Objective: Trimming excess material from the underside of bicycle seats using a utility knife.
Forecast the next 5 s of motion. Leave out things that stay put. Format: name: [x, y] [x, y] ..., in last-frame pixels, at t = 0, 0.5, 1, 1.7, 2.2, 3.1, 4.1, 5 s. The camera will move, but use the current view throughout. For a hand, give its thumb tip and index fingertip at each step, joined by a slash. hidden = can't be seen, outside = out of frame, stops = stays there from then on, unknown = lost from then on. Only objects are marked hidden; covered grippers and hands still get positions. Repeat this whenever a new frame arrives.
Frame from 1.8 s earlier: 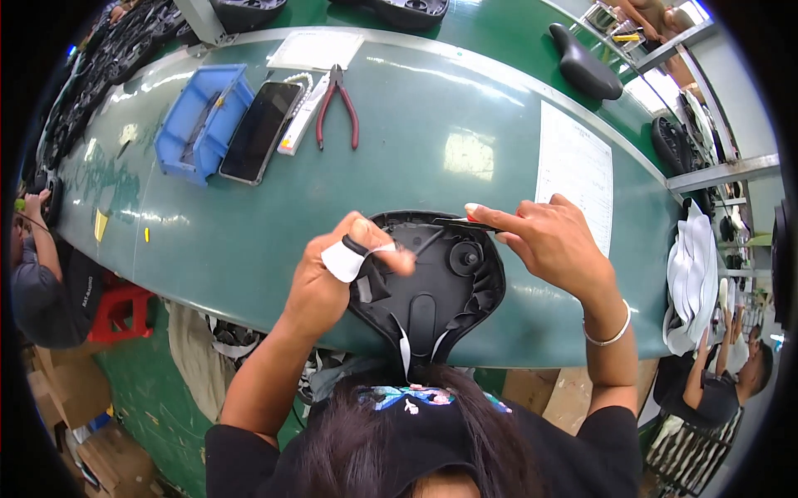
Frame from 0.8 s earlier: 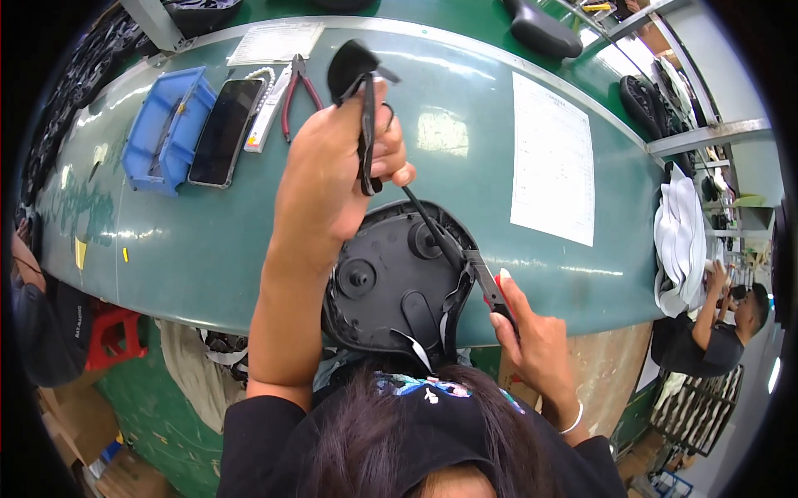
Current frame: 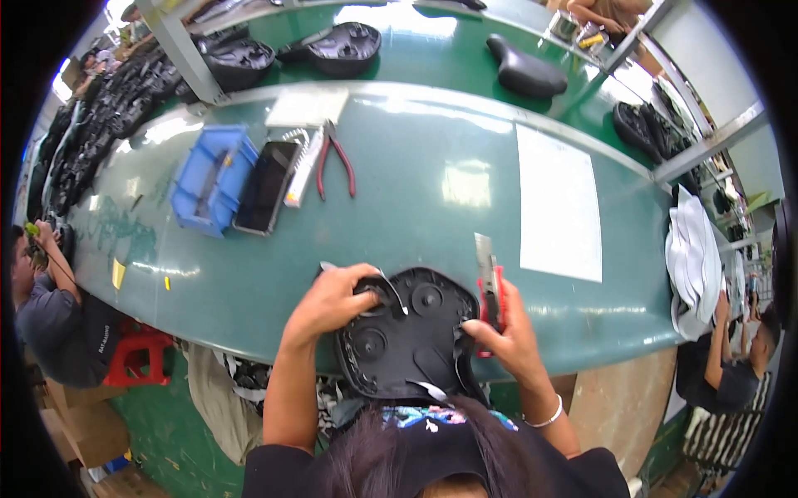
red utility knife: [490, 293] [564, 239] [528, 86] [492, 280] [486, 229] [522, 281] [493, 303] [473, 314]
black bicycle seat: [409, 334] outside [342, 9] stops
black bicycle seat: [529, 71] [529, 71] [529, 71] [421, 212] [400, 240] [397, 300] [388, 306] [394, 289]
black and white trim strip: [380, 284] [433, 348] [406, 296] [406, 296] [406, 296] hidden hidden hidden
black and white trim strip: hidden hidden hidden hidden hidden hidden [445, 265] [367, 206]
left hand: [376, 298]/[378, 281] [441, 331]/[441, 318] [439, 179]/[437, 190] [389, 160]/[409, 162] [407, 188]/[402, 186] [451, 262]/[426, 256] [438, 258]/[424, 255] [347, 178]/[352, 205]
right hand: [473, 320]/[492, 274] [545, 247]/[559, 231] [516, 76]/[525, 73] [487, 299]/[481, 268] [509, 252]/[491, 216] [515, 301]/[531, 262] [495, 322]/[496, 279] [479, 343]/[484, 299]

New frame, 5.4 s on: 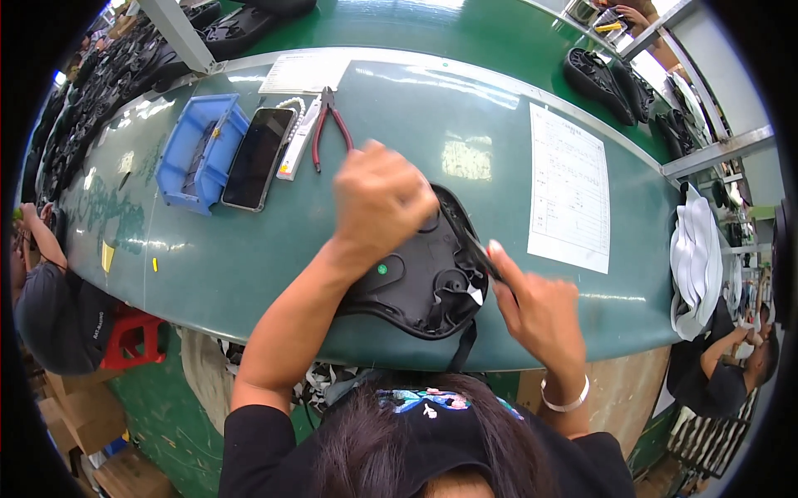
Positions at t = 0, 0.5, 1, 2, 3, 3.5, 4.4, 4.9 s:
red utility knife: [489, 264] [484, 237] [518, 287] [591, 307] [534, 63] [537, 61] [517, 262] [522, 272]
black bicycle seat: [409, 271] [432, 319] [439, 318] [440, 169] [393, 3] stops
black bicycle seat: [596, 81] [596, 81] [596, 81] [596, 81] [596, 81] [596, 81] [445, 237] [449, 256]
black and white trim strip: [446, 214] [338, 305] [478, 266] [452, 310] stops
left hand: [429, 200]/[411, 204] [282, 260]/[337, 312] [470, 267]/[475, 251] [367, 152]/[375, 157] unknown
right hand: [506, 288]/[498, 248] [514, 249]/[486, 226] [539, 314]/[524, 275] [577, 306]/[589, 288] [521, 61]/[535, 57] [525, 58]/[539, 55] [498, 280]/[511, 243] [524, 292]/[508, 258]

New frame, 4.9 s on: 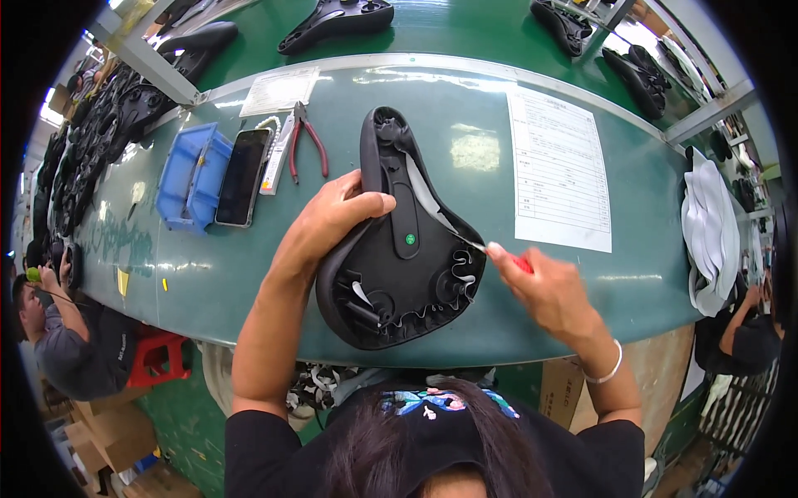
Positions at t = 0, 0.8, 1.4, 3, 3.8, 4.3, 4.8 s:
red utility knife: [509, 259] [515, 199] [487, 279] [505, 260] [506, 268] [501, 334] [579, 231]
black bicycle seat: [399, 249] [397, 288] [406, 293] [439, 295] [420, 295] [411, 297] [355, 34]
black and white trim strip: hidden [478, 251] [431, 250] [388, 252] [320, 156] [162, 242] [360, 178]
left hand: [386, 200]/[391, 196] [327, 272]/[298, 254] [446, 248]/[428, 261] [372, 225]/[373, 205] [286, 113]/[321, 138] [129, 215]/[139, 205] [413, 218]/[409, 209]
right hand: [515, 281]/[490, 247] [489, 227]/[493, 194] [493, 306]/[483, 264] [530, 287]/[512, 244] [529, 295]/[507, 255] [500, 356]/[519, 312] [560, 235]/[579, 216]

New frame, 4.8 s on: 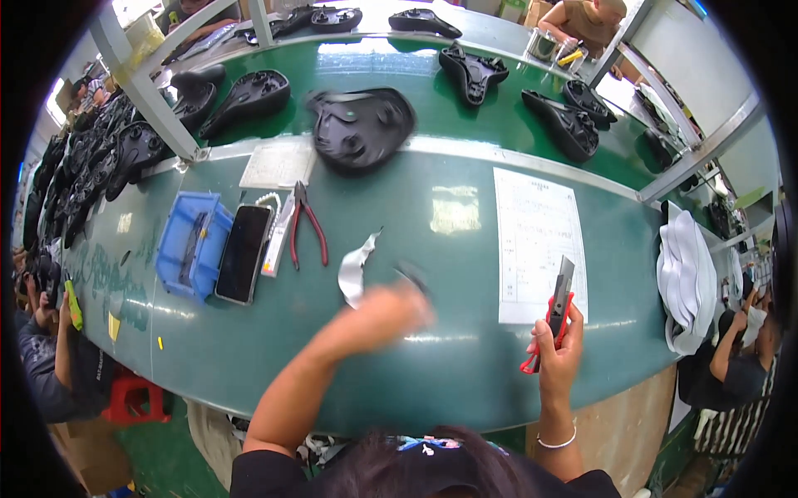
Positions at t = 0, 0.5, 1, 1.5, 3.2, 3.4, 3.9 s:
red utility knife: [557, 314] [478, 103] [472, 145] [500, 308] [497, 331] [492, 334] [483, 333]
black bicycle seat: [362, 127] [254, 106] stops
black bicycle seat: [471, 71] [471, 71] [437, 100] [387, 321] [390, 369] stops
black and white trim strip: [358, 268] [390, 303] [390, 303] [390, 303] hidden hidden hidden
black and white trim strip: hidden hidden hidden hidden [439, 319] [450, 325] [452, 333]
left hand: [408, 311]/[403, 301] [415, 218]/[408, 234] [418, 212]/[393, 187] [347, 261]/[354, 251] [434, 327]/[412, 327] [441, 338]/[410, 334] [439, 342]/[421, 320]
right hand: [540, 319]/[558, 298] [466, 106]/[473, 100] [450, 145]/[451, 138] [493, 326]/[501, 289] [488, 343]/[494, 298] [495, 347]/[489, 309] [490, 351]/[477, 314]

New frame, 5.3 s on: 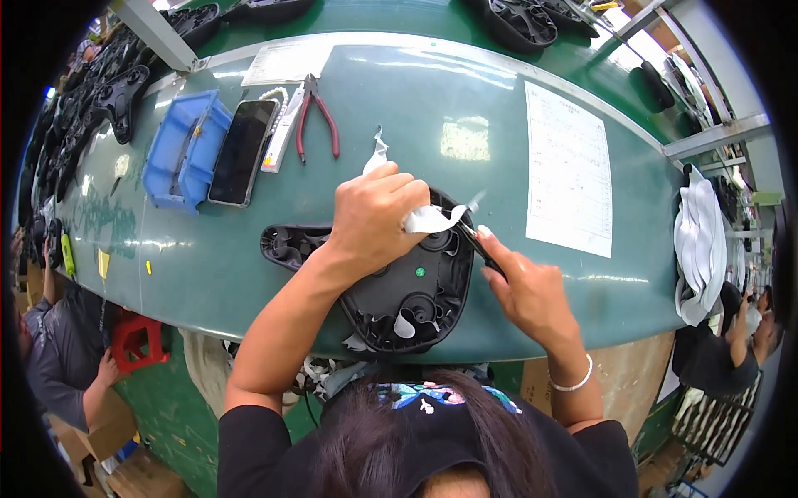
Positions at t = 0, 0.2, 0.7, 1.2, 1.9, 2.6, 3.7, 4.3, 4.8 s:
red utility knife: [484, 250] [481, 291] [485, 212] [543, 258] [506, 297] [661, 177] [519, 31] [576, 61] [445, 17]
black bicycle seat: [397, 274] [396, 273] [452, 282] [466, 278] [446, 244] [386, 240] outside stops
black bicycle seat: [520, 22] [520, 22] [520, 22] [520, 22] [520, 22] [520, 22] [520, 22] [520, 22] outside
black bicycle seat: [570, 17] [570, 17] [570, 17] [570, 17] [570, 17] [570, 17] [570, 17] [524, 24] [584, 103]
black and white trim strip: [433, 219] [383, 201] [336, 276] [345, 140] [393, 137] [393, 137] hidden hidden hidden
small black and white scrap: hidden hidden hidden hidden hidden [642, 165] [537, 202] stops
left hand: [425, 213]/[413, 204] [404, 181]/[379, 185] [345, 269]/[375, 306] [329, 171]/[319, 163] [453, 275]/[409, 216] [365, 280]/[365, 257] [441, 84]/[435, 86] [448, 90]/[444, 95] [452, 86]/[447, 90]
right hand: [495, 278]/[486, 234] [480, 320]/[487, 272] [511, 224]/[478, 205] [559, 285]/[548, 244] [495, 312]/[515, 270] [618, 169]/[626, 167] [509, 35]/[513, 24] [567, 68]/[568, 65] [431, 22]/[435, 15]

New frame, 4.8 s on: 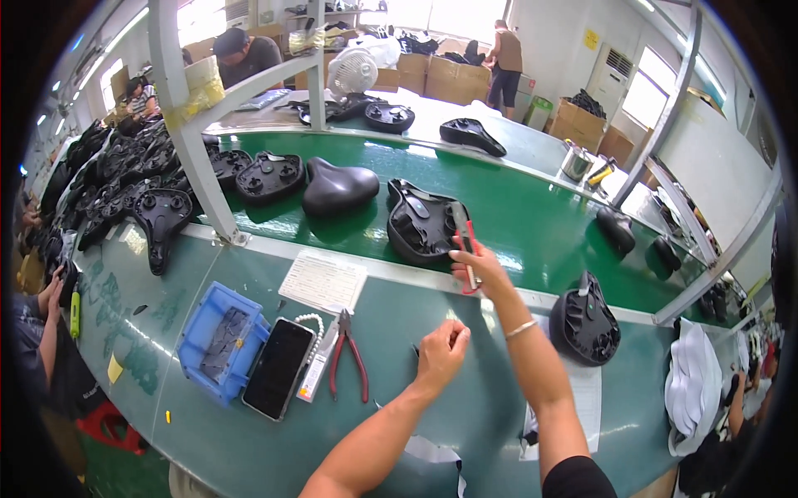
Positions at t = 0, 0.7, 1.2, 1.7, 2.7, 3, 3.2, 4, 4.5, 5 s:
red utility knife: [468, 245] [544, 398] outside [479, 481] [505, 475] [477, 478] outside outside [492, 459] [493, 489]
black bicycle seat: [425, 224] [487, 367] [397, 493] [407, 494] outside outside outside outside outside outside
short black trim piece: hidden hidden hidden hidden [436, 462] [433, 448] [312, 446] [423, 353] stops
left hand: [468, 330]/[463, 331] [454, 354]/[449, 343] [369, 441]/[369, 425] [400, 442]/[392, 431] [445, 477]/[433, 471] [447, 467]/[432, 470] [351, 453]/[363, 469] [406, 468]/[388, 460] [412, 466]/[400, 455] [461, 479]/[457, 477]
right hand: [455, 254]/[458, 240] [535, 397]/[533, 388] outside/[481, 490] outside/[479, 479] [491, 491]/[510, 454] outside/[478, 480] outside outside [472, 482]/[481, 453] outside/[501, 469]

